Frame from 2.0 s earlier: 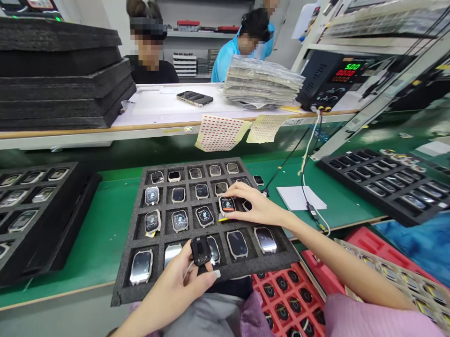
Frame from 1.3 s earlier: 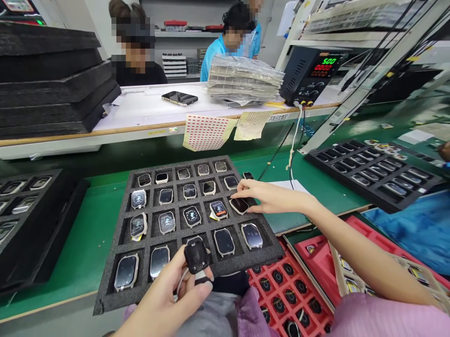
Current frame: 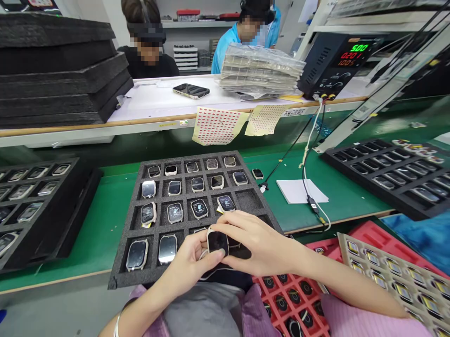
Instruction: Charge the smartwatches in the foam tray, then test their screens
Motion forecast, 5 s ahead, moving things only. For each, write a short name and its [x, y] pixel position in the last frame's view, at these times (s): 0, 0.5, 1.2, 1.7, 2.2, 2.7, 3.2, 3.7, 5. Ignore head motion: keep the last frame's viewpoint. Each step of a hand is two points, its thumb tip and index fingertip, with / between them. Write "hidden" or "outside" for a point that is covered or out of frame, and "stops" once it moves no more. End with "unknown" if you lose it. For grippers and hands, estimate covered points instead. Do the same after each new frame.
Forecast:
silver smartwatch: [218, 243] [219, 245] [220, 246] [233, 226] [246, 199] stops
silver smartwatch: hidden hidden hidden hidden [261, 233] [261, 230] [217, 242] [213, 242] [213, 244]
left hand: [229, 249]/[233, 241] [230, 251]/[234, 241] [231, 253]/[235, 242] [235, 263]/[234, 241] [233, 267]/[234, 253] [232, 265]/[234, 248] [228, 252]/[229, 238] [221, 245]/[229, 234] [221, 244]/[220, 256]
right hand: [224, 253]/[212, 233] [222, 258]/[214, 233] [223, 257]/[214, 234] [237, 236]/[227, 211] [266, 232]/[258, 222] [261, 242]/[259, 227] [221, 251]/[212, 234] [214, 255]/[209, 232] [210, 270]/[209, 229]

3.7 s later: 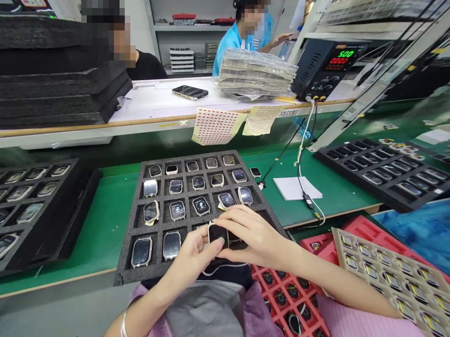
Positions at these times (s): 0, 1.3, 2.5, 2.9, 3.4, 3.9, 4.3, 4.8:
silver smartwatch: [217, 236] [218, 237] [218, 235] [214, 230] [211, 234] [230, 228] [257, 225] hidden
left hand: [226, 237]/[232, 228] [225, 236]/[224, 249] [227, 245]/[229, 235] [224, 239]/[227, 236] [219, 241]/[225, 233] [223, 240]/[226, 240] [221, 234]/[226, 236] [208, 234]/[215, 230]
right hand: [219, 247]/[213, 226] [215, 261]/[213, 223] [221, 246]/[208, 224] [218, 240]/[207, 222] [216, 244]/[206, 226] [234, 241]/[225, 216] [260, 237]/[247, 216] [236, 247]/[232, 227]

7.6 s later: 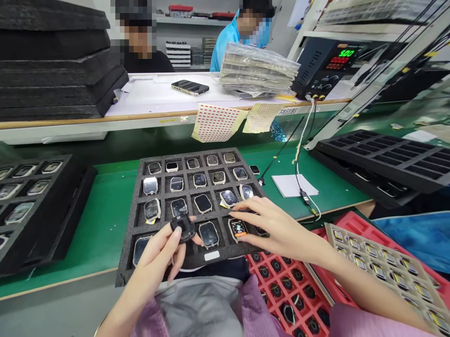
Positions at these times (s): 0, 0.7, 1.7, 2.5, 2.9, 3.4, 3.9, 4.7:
black charging dock with white cable: [183, 227] [188, 228] hidden [183, 232] [151, 232] [140, 236] hidden hidden
silver smartwatch: [238, 227] [229, 223] stops
silver smartwatch: [209, 234] [204, 229] [192, 244] [204, 229] [198, 230] [192, 232] stops
silver smartwatch: [173, 242] [173, 242] [173, 242] [173, 242] [173, 242] [169, 231] [137, 238] [146, 243]
left hand: [186, 227]/[196, 223] [201, 245]/[202, 226] [201, 250]/[204, 242] [188, 246]/[196, 231] [153, 234]/[167, 229] [148, 246]/[158, 233] [148, 238]/[157, 233] [155, 244]/[160, 242]
right hand: [239, 235]/[228, 217] [209, 240]/[195, 220] [194, 268]/[183, 233] [207, 244]/[197, 220] [186, 249]/[177, 237] [170, 240]/[161, 227] [147, 241]/[132, 232] [149, 257]/[135, 234]

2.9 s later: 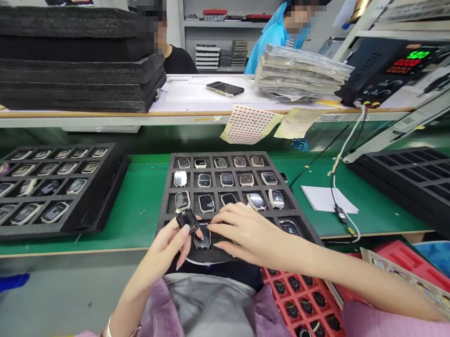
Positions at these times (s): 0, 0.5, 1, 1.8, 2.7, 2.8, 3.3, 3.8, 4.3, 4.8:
black charging dock with white cable: [188, 222] [192, 220] hidden hidden [192, 224] [187, 228] [148, 242] [168, 232] hidden hidden
silver smartwatch: [202, 237] [204, 224] [174, 225] [183, 230] [191, 229] [201, 222] hidden hidden hidden hidden
silver smartwatch: [173, 236] [173, 236] [173, 236] [173, 236] [173, 236] [172, 236] [168, 235] [169, 224] [165, 243] [167, 247]
left hand: [191, 224]/[201, 222] [187, 234]/[192, 224] [188, 226]/[191, 224] [192, 233]/[195, 232] [191, 239]/[195, 227] [174, 234]/[187, 227] [115, 249]/[144, 237] [141, 255]/[157, 236] [170, 243]/[172, 248] [168, 249]/[174, 251]
right hand: [218, 244]/[209, 231] [205, 232]/[197, 219] [185, 229]/[172, 219] [186, 244]/[175, 221] [194, 238]/[185, 219] [202, 234]/[194, 216] [169, 242]/[170, 235] [167, 238]/[153, 226] [166, 252]/[156, 245] [168, 256]/[157, 242]

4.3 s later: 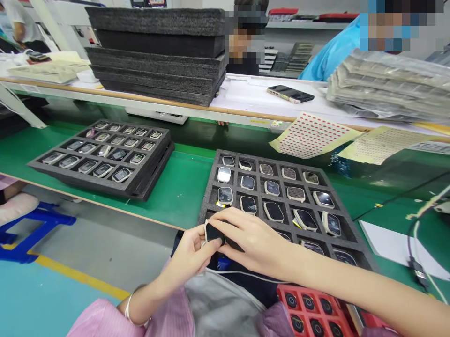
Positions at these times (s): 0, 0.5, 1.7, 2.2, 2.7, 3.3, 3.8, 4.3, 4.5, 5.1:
black charging dock with white cable: hidden hidden hidden hidden [197, 247] [281, 249] [368, 250] stops
black foam watch tray: [274, 213] [274, 213] [274, 213] [274, 213] [274, 213] [274, 213] [273, 221] [274, 205] stops
silver smartwatch: hidden hidden hidden hidden hidden [262, 230] [262, 230] [262, 230] [262, 230] [249, 221]
silver smartwatch: [214, 234] [215, 237] [214, 238] [215, 238] [219, 221] [232, 221] [232, 221] [232, 221] [232, 221] [229, 217]
left hand: [225, 235]/[221, 240] [223, 240]/[223, 244] [223, 241]/[222, 242] [224, 242]/[222, 246] [210, 255]/[211, 248] [201, 252]/[186, 208] [215, 247]/[204, 231] [212, 237]/[208, 222] [195, 230]/[201, 219] [231, 219]/[230, 211]
right hand: [220, 242]/[210, 232] [219, 247]/[209, 230] [218, 249]/[210, 228] [218, 249]/[210, 228] [218, 238]/[212, 215] [437, 236]/[405, 237] [397, 268]/[369, 256] [376, 256]/[358, 241] [372, 249]/[369, 235] [245, 225]/[245, 213]

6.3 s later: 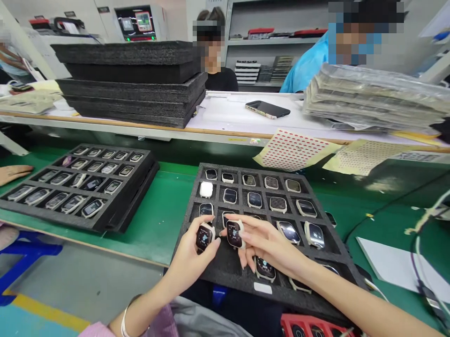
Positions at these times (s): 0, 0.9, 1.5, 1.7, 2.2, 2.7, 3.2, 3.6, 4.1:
silver smartwatch: [235, 233] [238, 249] [240, 249] [241, 248] [242, 247] [246, 240] [243, 242] [243, 254] [243, 254]
silver smartwatch: [205, 237] [208, 247] [207, 247] [208, 246] [211, 241] [216, 241] [212, 241] [209, 250] [208, 251]
left hand: [217, 237]/[213, 218] [217, 249]/[218, 227] [216, 250]/[218, 229] [216, 248]/[217, 225] [222, 250]/[216, 219] [211, 241]/[218, 222] [221, 250]/[219, 222] [217, 254]/[220, 231] [215, 253]/[218, 230]
right hand: [239, 232]/[225, 212] [241, 250]/[223, 231] [242, 252]/[225, 232] [242, 252]/[225, 230] [247, 244]/[227, 226] [247, 244]/[234, 218] [248, 247]/[233, 220] [245, 259]/[228, 234] [245, 261]/[227, 235]

